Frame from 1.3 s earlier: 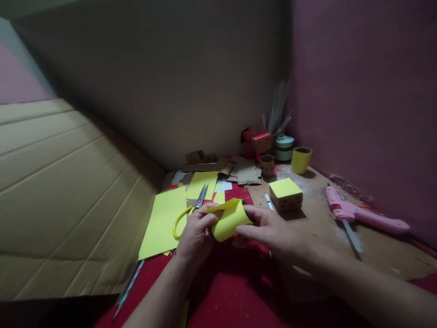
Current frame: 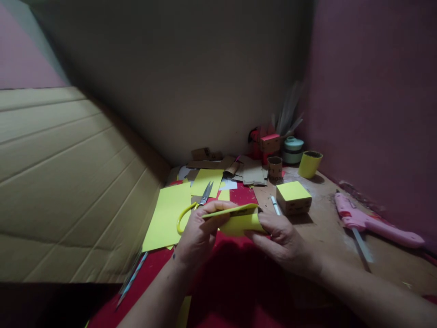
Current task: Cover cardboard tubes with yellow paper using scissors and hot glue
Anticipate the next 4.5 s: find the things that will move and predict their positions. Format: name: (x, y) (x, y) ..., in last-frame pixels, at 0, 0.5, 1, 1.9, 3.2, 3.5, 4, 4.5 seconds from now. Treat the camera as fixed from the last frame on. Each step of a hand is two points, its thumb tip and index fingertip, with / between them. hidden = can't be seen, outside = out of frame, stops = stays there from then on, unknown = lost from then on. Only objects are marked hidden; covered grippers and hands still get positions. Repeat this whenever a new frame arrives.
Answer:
cardboard tube wrapped in yellow paper: (240, 220) (240, 219) (240, 220) (245, 226) (245, 228) (244, 230) (241, 229) (238, 227)
left hand: (233, 214)/(235, 207) (235, 213)/(236, 209) (237, 214)/(237, 211) (242, 220)/(239, 215) (235, 223)/(246, 219) (233, 222)/(242, 219) (229, 219)/(238, 215) (228, 216)/(231, 211)
right hand: (249, 233)/(248, 242) (246, 225)/(242, 231) (249, 215)/(248, 225) (252, 216)/(256, 205) (254, 216)/(251, 212) (252, 217)/(249, 212) (253, 219)/(248, 213) (250, 222)/(242, 210)

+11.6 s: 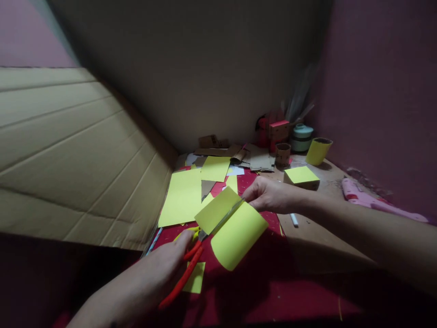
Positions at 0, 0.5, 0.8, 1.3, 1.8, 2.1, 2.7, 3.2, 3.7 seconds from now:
cardboard tube wrapped in yellow paper: (238, 236) (230, 215) (250, 223) (282, 226) (284, 229) (284, 230) (281, 236) (279, 236) (278, 233)
scissors with yellow and red handles: (198, 241) (191, 207) (186, 194) stops
small yellow paper offcut: (217, 210) (236, 217) stops
left hand: (197, 251)/(204, 258) (191, 222)/(188, 226) (190, 201)/(187, 198) (252, 225)/(245, 204) (252, 222)/(251, 207) (245, 228)/(250, 231) (241, 238)/(256, 238) (242, 227)/(252, 230) (238, 224)/(242, 221)
right hand: (242, 216)/(243, 223) (235, 203)/(234, 208) (258, 206)/(246, 209) (291, 210)/(279, 206) (290, 214)/(281, 209) (288, 218)/(281, 210) (286, 225)/(277, 211) (286, 219)/(275, 213) (288, 215)/(274, 209)

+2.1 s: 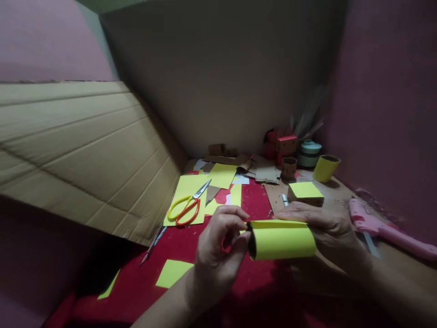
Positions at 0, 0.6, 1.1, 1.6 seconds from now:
left hand: (244, 234)/(248, 235) (240, 243)/(254, 244) (242, 232)/(251, 237) (238, 230)/(242, 226)

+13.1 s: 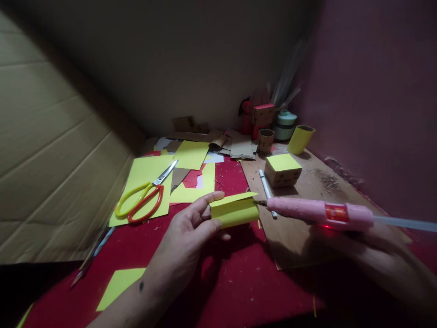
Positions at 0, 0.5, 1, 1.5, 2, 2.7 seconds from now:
cardboard tube wrapped in yellow paper: (234, 211) (234, 211) (233, 210) (240, 217) (244, 221) (246, 221)
pink hot glue gun: hidden hidden (348, 194) (366, 197) stops
left hand: (229, 217)/(225, 193) (228, 217)/(224, 193) (223, 217)/(226, 193) (227, 225)/(231, 198) (232, 222)/(233, 201) (234, 223)/(235, 204)

